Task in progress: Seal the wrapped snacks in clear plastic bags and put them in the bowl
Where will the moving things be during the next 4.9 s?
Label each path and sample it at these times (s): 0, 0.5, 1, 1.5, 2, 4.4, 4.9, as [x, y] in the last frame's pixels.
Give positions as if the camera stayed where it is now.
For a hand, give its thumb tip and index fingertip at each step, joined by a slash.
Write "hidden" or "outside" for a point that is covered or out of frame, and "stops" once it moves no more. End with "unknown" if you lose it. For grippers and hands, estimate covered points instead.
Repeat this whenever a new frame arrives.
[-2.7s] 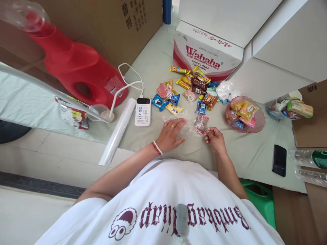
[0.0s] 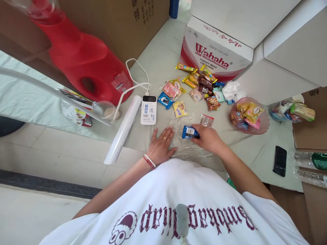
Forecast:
clear plastic bag: [188, 140] [191, 138] [194, 134] [193, 133] [190, 135] [255, 125] [255, 125]
blue snack packet with barcode: [190, 132] [189, 137] [189, 137] [189, 137] [188, 136] [255, 126] [255, 126]
left hand: [176, 147]/[176, 130] [163, 156]/[170, 154] [174, 124]/[172, 128] [176, 125]/[171, 110] [171, 128]/[171, 126] [175, 139]/[172, 134] [168, 142]/[168, 142]
right hand: [194, 136]/[192, 127] [203, 163]/[199, 156] [211, 138]/[209, 141] [193, 117]/[195, 112] [195, 143]/[185, 140] unknown

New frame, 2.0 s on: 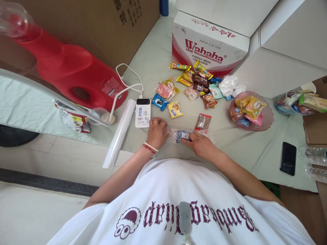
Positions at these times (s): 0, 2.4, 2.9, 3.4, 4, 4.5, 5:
clear plastic bag: [183, 136] [254, 122] stops
blue snack packet with barcode: [184, 136] [254, 123] stops
clear plastic bag: hidden hidden [229, 85] [204, 129] [196, 127] [197, 140] [198, 132]
left hand: [167, 129]/[167, 128] [170, 140]/[168, 135] [163, 144]/[164, 144] [197, 131]/[196, 131] [188, 128]/[186, 131] [190, 122]/[194, 125] [194, 133]/[190, 134]

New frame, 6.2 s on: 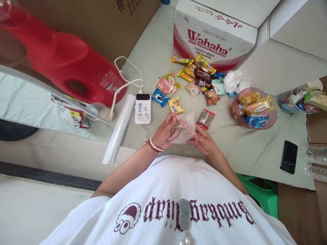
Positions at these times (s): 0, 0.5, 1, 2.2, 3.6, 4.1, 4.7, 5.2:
clear plastic bag: [184, 129] [179, 122] [183, 122] [188, 130] [191, 128] [191, 134] [193, 136] [192, 132]
left hand: [177, 118]/[177, 120] [173, 118]/[172, 120] [177, 118]/[176, 121] [190, 130]/[189, 124] [191, 129]/[191, 127] [194, 128]/[192, 124] [184, 117]/[193, 122] [191, 121]/[189, 125]
right hand: [194, 134]/[190, 126] [197, 130]/[193, 126] [190, 127]/[189, 126] [191, 123]/[191, 126] [201, 123]/[198, 122] [198, 126]/[199, 126] [201, 125]/[202, 126] [207, 121]/[205, 121]

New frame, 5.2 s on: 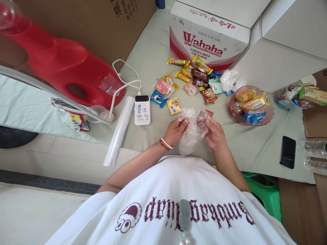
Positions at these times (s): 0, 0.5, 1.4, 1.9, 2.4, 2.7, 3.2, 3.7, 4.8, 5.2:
clear plastic bag: [192, 131] [194, 129] [184, 133] [190, 133] [191, 134] [192, 133] [190, 131] [185, 130] [188, 130] [196, 135]
red-edged clear snack packet: [205, 116] [205, 116] [205, 116] [205, 116] [205, 116] [204, 117] [207, 124] [184, 132] [190, 132] [194, 135]
left hand: [190, 119]/[189, 124] [183, 112]/[195, 121] [172, 114]/[171, 120] [174, 125]/[172, 118] [164, 142]/[172, 133] [171, 137]/[170, 139] [172, 143]/[176, 130] [168, 144]/[169, 128] [169, 122]/[166, 116] [187, 130]/[191, 130]
right hand: [206, 120]/[204, 119] [205, 114]/[204, 117] [203, 129]/[201, 123] [211, 132]/[212, 130] [219, 132]/[219, 133] [205, 114]/[210, 113] [208, 117]/[205, 115] [184, 128]/[182, 126] [189, 121]/[186, 118] [194, 143]/[186, 137]

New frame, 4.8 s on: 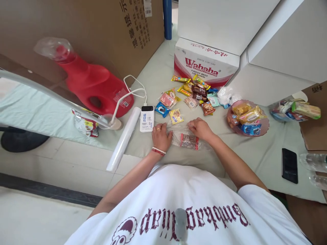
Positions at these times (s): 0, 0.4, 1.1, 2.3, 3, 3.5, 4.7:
clear plastic bag: [187, 138] [194, 143] [186, 137] hidden [243, 111] stops
red-edged clear snack packet: [189, 141] [193, 144] [186, 139] hidden [242, 114] stops
clear plastic bag: hidden hidden hidden [224, 94] [210, 127] [212, 137] [195, 134]
left hand: [170, 131]/[167, 125] [187, 138]/[191, 138] [186, 140]/[184, 129] [170, 147]/[167, 145] [189, 134]/[187, 131] [190, 130]/[188, 132] [189, 127]/[186, 129]
right hand: [189, 130]/[186, 127] [193, 151]/[186, 145] [188, 141]/[185, 137] [232, 90]/[233, 88] [207, 124]/[208, 123] [211, 137]/[212, 134] [205, 139]/[203, 139]

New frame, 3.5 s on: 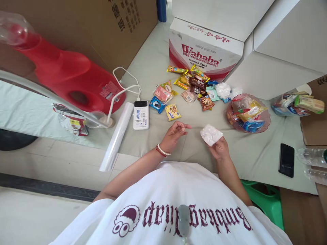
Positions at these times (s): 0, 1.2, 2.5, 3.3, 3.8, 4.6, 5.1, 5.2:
clear plastic bag: [211, 135] [193, 132] [186, 130] [193, 128] [191, 126] [189, 129] [194, 130] [195, 129]
left hand: [187, 129]/[185, 130] [187, 125]/[183, 126] [183, 124]/[181, 126] [182, 128]/[180, 130] [183, 126]/[180, 132] [177, 122]/[174, 129] [184, 130]/[181, 132] [186, 129]/[185, 133]
right hand: [209, 135]/[211, 132] [203, 137]/[201, 137] [194, 133]/[193, 133] [208, 124]/[208, 127] [207, 126]/[203, 123] [201, 130]/[199, 129] [199, 133]/[199, 134] [199, 135]/[199, 135]

